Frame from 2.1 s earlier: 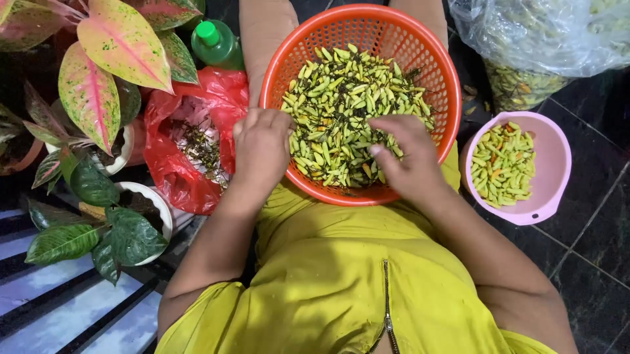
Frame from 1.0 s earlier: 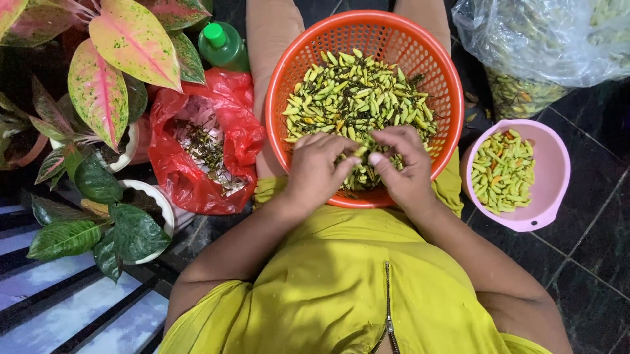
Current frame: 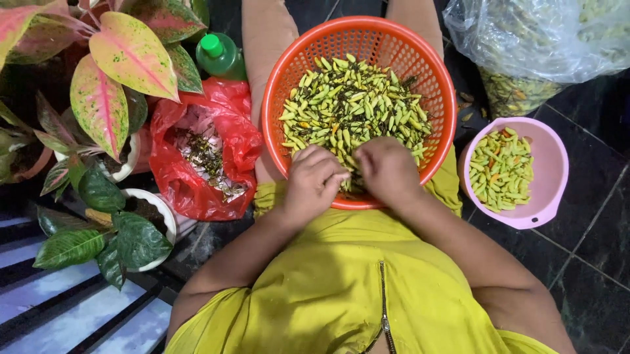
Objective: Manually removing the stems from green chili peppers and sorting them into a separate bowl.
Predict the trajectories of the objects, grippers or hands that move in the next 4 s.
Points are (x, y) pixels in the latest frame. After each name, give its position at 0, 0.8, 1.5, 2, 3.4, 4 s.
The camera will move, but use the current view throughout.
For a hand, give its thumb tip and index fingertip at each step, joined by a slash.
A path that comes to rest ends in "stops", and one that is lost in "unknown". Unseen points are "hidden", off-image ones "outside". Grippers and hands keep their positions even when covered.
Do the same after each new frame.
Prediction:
small green chili pepper: (386, 153) (420, 142) (395, 151) (377, 157) hidden hidden
small green chili pepper: hidden hidden (355, 154) (361, 162) (546, 145) hidden
left hand: (345, 169)/(343, 176) (320, 161)/(333, 155) (349, 150)/(350, 147) (350, 156)/(354, 156) (202, 137)/(199, 138) (211, 150)/(186, 116)
right hand: (356, 157)/(357, 152) (413, 148)/(409, 134) (361, 159)/(359, 150) (361, 165)/(363, 157) (551, 144)/(548, 142) (531, 167)/(533, 168)

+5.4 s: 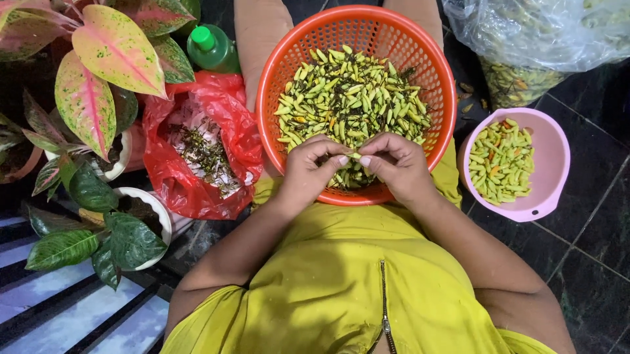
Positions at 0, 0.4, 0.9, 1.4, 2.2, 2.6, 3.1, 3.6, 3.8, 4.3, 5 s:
small green chili pepper: (355, 155) (365, 155) hidden hidden hidden (368, 152) (365, 154) (457, 129) (556, 143) hidden hidden
yellow-green chili pepper: hidden (341, 162) (341, 164) (353, 150) (366, 151) (374, 144) (373, 145) (467, 118) (573, 139) hidden hidden
left hand: (347, 158)/(348, 153) (339, 153)/(344, 152) (338, 172)/(340, 156) (349, 163)/(356, 128) (349, 150)/(352, 149) (357, 152)/(360, 148) (356, 154)/(358, 150) (305, 136)/(313, 131) (203, 131)/(209, 138) (240, 132)/(236, 123) (282, 157)/(299, 139)
right hand: (362, 158)/(363, 152) (372, 154)/(367, 148) (380, 149)/(376, 140) (355, 159)/(359, 149) (366, 151)/(367, 147) (376, 144)/(372, 141) (374, 147)/(374, 139) (460, 123)/(472, 111) (562, 146)/(577, 135) (530, 163)/(533, 162) (446, 132)/(444, 124)

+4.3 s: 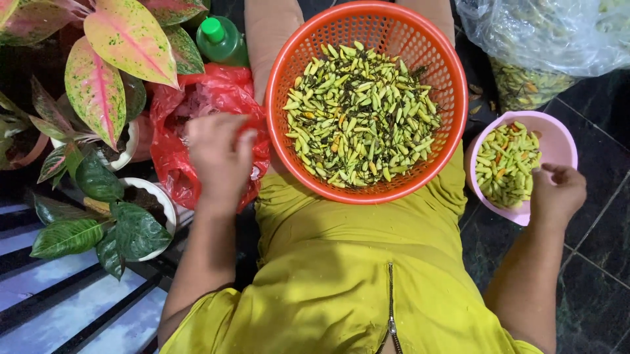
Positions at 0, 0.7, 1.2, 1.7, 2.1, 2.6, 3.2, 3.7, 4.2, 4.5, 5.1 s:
curved yellow-green chili pepper: hidden hidden hidden (377, 144) (383, 148) (381, 151) (403, 159) hidden hidden hidden hidden
small green chili pepper: hidden hidden hidden hidden hidden hidden (353, 148) (373, 148) (381, 152) (381, 152) (377, 162)
left hand: (250, 127)/(246, 117) (290, 153)/(307, 136) (319, 146)/(322, 128) (368, 146)/(370, 130) (366, 145)/(370, 136) (372, 149)/(376, 142) (353, 135)/(359, 128) (365, 140)/(371, 134) (365, 149)/(367, 147) (366, 151)/(365, 146) (365, 161)/(368, 155)
right hand: (539, 168)/(542, 167) (459, 134)/(457, 126) (382, 155)/(380, 141) (377, 155)/(377, 139) (382, 152)/(388, 143) (387, 156)/(388, 149) (403, 151)/(395, 143) (372, 158)/(379, 148) (383, 155)/(389, 148) (384, 155)/(391, 148) (383, 164)/(388, 162)

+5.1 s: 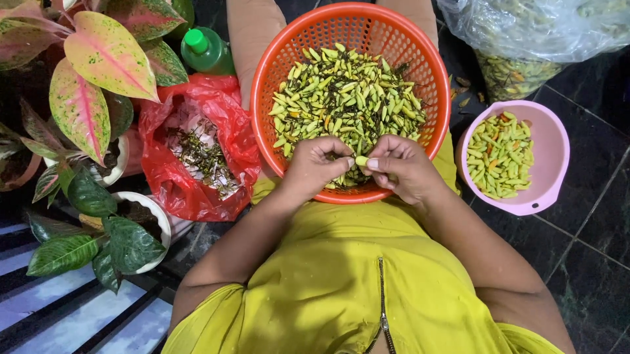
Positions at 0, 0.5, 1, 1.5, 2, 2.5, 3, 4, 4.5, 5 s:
small green chili pepper: (361, 161) (532, 122) hidden hidden hidden hidden hidden hidden hidden hidden
handful of green chili peppers: hidden hidden hidden hidden (379, 123) (398, 139) (443, 129) (382, 137) (391, 146) (419, 138)
left hand: (349, 161)/(352, 155) (236, 137)/(241, 135) (239, 118)/(236, 103) (376, 88)/(374, 86) (382, 108)/(381, 110) (348, 120)/(356, 120) (370, 93)/(381, 86) (371, 134)/(375, 131) (378, 143)/(384, 143) (369, 166)/(375, 160)
right hand: (367, 163)/(373, 160) (528, 137)/(546, 125) (510, 143)/(514, 139) (408, 131)/(404, 131) (378, 129)/(381, 131) (397, 144)/(393, 148) (447, 130)/(432, 140) (385, 139)/(391, 140) (399, 137)/(402, 142) (433, 125)/(426, 120)

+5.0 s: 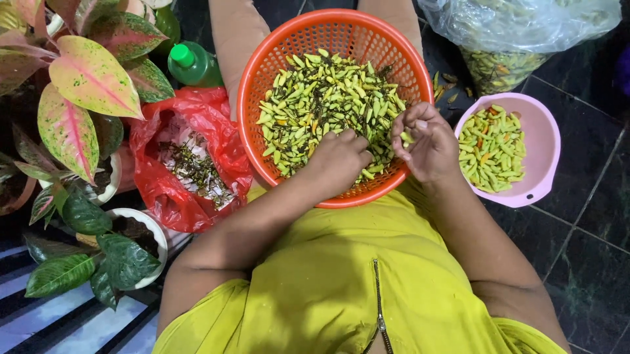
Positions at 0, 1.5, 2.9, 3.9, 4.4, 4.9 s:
handful of green chili peppers: (406, 138) (401, 140) (398, 150) (399, 145) (403, 141) hidden
left hand: (359, 168)/(365, 162) (344, 134)/(355, 127) (342, 143)/(349, 137) (325, 124)/(319, 136) (333, 155)/(322, 151) (349, 145)/(354, 134)
right hand: (419, 124)/(412, 120) (406, 136)/(397, 123) (389, 136)/(385, 129) (397, 135)/(391, 136) (416, 132)/(391, 126) (367, 149)/(360, 142)

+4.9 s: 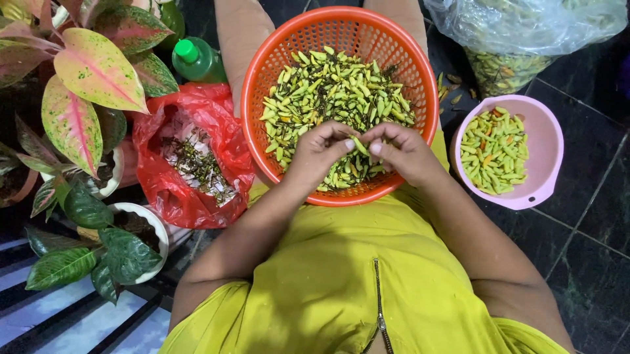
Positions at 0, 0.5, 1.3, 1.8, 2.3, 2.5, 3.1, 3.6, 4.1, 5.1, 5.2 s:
slender green chili pepper: (359, 146) (363, 149) (556, 125) hidden hidden hidden hidden hidden hidden hidden hidden
small orange chili pepper: hidden hidden hidden hidden hidden hidden (344, 152) (372, 148) (369, 149) stops
small yellow chili pepper: hidden hidden hidden hidden hidden hidden hidden hidden (348, 152) (376, 144) (376, 145)
left hand: (353, 143)/(358, 132) (360, 143)/(359, 139) (180, 167)/(192, 137) (267, 114)/(269, 115) (273, 117)/(285, 112) (276, 118)/(288, 111) (342, 163)/(339, 133) (313, 158)/(304, 152) (343, 164)/(340, 140) (326, 154)/(313, 152) (325, 158)/(316, 152)
right hand: (372, 148)/(364, 140) (363, 155)/(365, 153) (542, 138)/(549, 129) (526, 146)/(516, 130) (473, 134)/(459, 122) (449, 134)/(434, 128) (349, 152)/(345, 144) (379, 139)/(371, 129) (353, 152)/(350, 138) (377, 138)/(364, 131) (375, 138)/(363, 132)

